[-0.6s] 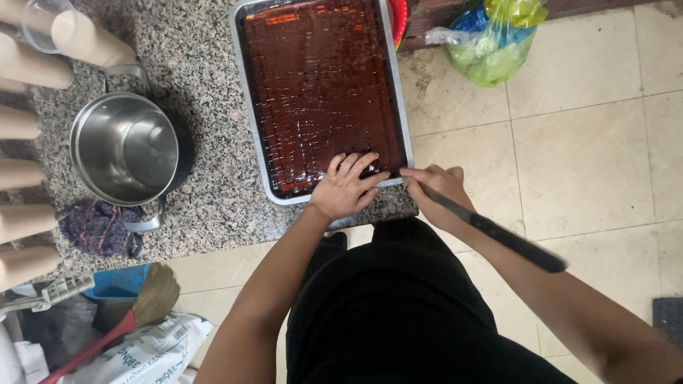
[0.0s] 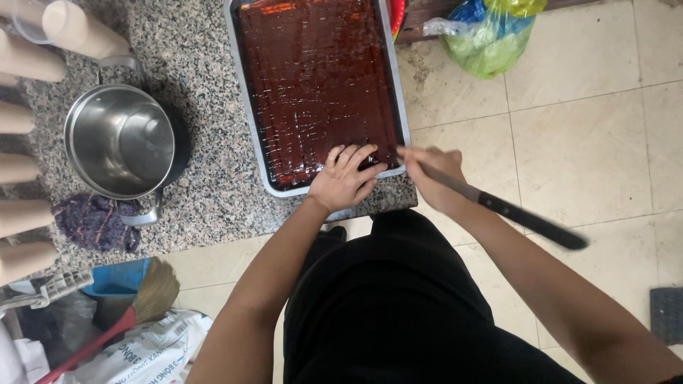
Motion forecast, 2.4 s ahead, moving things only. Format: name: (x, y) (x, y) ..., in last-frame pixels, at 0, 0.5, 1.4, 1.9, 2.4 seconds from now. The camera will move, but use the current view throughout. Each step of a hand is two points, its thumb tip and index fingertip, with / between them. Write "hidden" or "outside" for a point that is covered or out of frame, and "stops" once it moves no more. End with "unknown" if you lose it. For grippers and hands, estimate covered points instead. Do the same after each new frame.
long knife with black handle: (489, 201) (469, 200) (473, 167) (490, 200) (512, 165)
left hand: (374, 181)/(383, 166) (375, 182)/(382, 166) (388, 184)/(404, 162) (390, 178)/(401, 160) (389, 172)/(391, 153)
right hand: (407, 159)/(398, 151) (404, 150)/(397, 139) (407, 116)/(399, 108) (413, 164)/(406, 158) (413, 122)/(402, 114)

